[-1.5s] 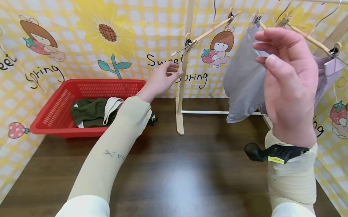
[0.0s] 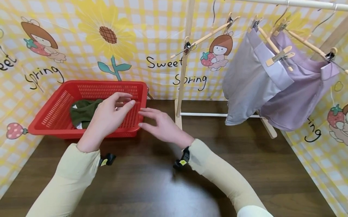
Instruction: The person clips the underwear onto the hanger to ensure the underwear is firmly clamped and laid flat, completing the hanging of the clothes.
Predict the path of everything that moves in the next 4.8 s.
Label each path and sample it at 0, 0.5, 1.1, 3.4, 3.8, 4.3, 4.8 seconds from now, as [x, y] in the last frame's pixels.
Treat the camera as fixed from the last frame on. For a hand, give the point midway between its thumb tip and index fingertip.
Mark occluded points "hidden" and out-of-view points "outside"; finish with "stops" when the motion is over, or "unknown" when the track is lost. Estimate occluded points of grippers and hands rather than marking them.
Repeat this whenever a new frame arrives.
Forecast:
dark green underwear with cream waistband: [86, 112] [86, 112] [86, 112] [124, 106] [134, 111] [147, 118] [167, 113]
left hand: [128, 99] [114, 92] [106, 78] [120, 85] [135, 88] [151, 98] [163, 108]
right hand: [134, 118] [127, 129] [127, 129] [132, 119] [146, 104] [161, 102] [172, 106]

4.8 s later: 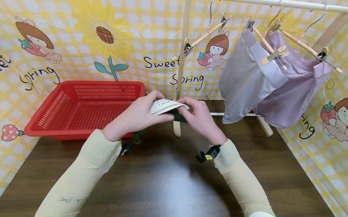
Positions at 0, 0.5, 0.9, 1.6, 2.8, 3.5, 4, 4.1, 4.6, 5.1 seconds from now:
dark green underwear with cream waistband: [166, 112] [179, 119] [178, 120] [170, 117] [173, 162] [177, 171] [175, 161] [175, 162] [173, 158] [175, 160]
left hand: [161, 107] [152, 109] [147, 96] [138, 87] [190, 190] [159, 140] [161, 137] [167, 151] [172, 196] [174, 197]
right hand: [170, 105] [196, 105] [195, 123] [199, 114] [183, 137] [191, 136] [189, 131] [190, 138] [189, 152] [195, 157]

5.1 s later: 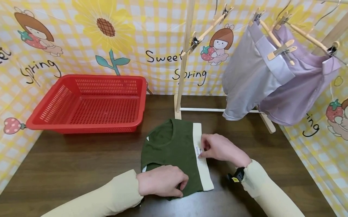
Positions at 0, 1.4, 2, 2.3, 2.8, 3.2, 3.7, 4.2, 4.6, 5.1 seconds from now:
dark green underwear with cream waistband: [177, 156] [176, 166] [174, 163] stops
wooden clip hanger: [212, 27] [212, 27] [212, 27] [212, 27] [212, 27] [212, 27] [212, 27] [209, 28] [210, 29] [213, 19]
left hand: [175, 192] [173, 146] [176, 86] [179, 67] [180, 62] stops
right hand: [196, 153] [187, 150] [185, 146] [185, 145] [186, 137] [187, 125] [198, 78] [207, 23] [202, 24] [207, 15]

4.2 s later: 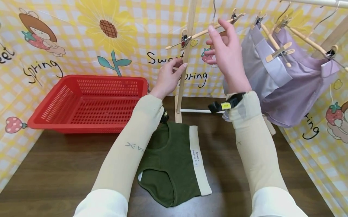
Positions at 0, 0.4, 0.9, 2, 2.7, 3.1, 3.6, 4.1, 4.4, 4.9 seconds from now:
wooden clip hanger: [210, 30] [211, 31] [214, 22] [207, 82] [204, 123] [202, 135] [200, 142] [200, 149] [201, 151] [202, 152]
left hand: [180, 63] [180, 63] [180, 64] [180, 63] [180, 63] [179, 63] [179, 88] [181, 123] [182, 134] [182, 139]
right hand: [208, 26] [203, 26] [208, 18] [200, 74] [196, 119] [194, 131] [194, 138] [196, 145] [196, 147] [210, 146]

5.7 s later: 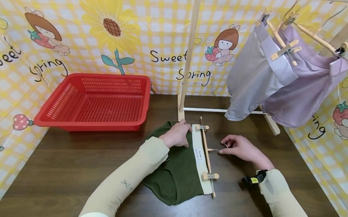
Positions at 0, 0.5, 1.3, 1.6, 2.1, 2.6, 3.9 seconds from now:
dark green underwear with cream waistband: [177, 163] [177, 162] [178, 163] [178, 163] [178, 162] [176, 160] [176, 156]
left hand: [184, 138] [185, 138] [188, 128] [189, 127] [189, 126] [186, 122] [182, 120]
right hand: [215, 146] [212, 138] [196, 125] [197, 126] [200, 125] [202, 125] [198, 121]

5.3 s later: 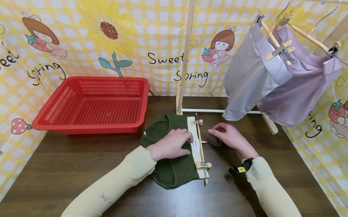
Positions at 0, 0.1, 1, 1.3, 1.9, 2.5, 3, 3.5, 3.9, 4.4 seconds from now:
dark green underwear with cream waistband: [174, 151] [174, 150] [172, 147] stops
wooden clip hanger: [201, 143] [201, 143] [203, 142] [204, 143] [204, 142] [206, 143] [211, 152] [208, 144] [206, 143] [204, 141]
left hand: [185, 146] [186, 153] [191, 182] [198, 177] [195, 172] [190, 169] [190, 171] [191, 175] stops
right hand: [204, 130] [206, 138] [207, 166] [211, 162] [209, 164] [210, 164] [216, 176] [212, 169] [213, 167] [208, 163]

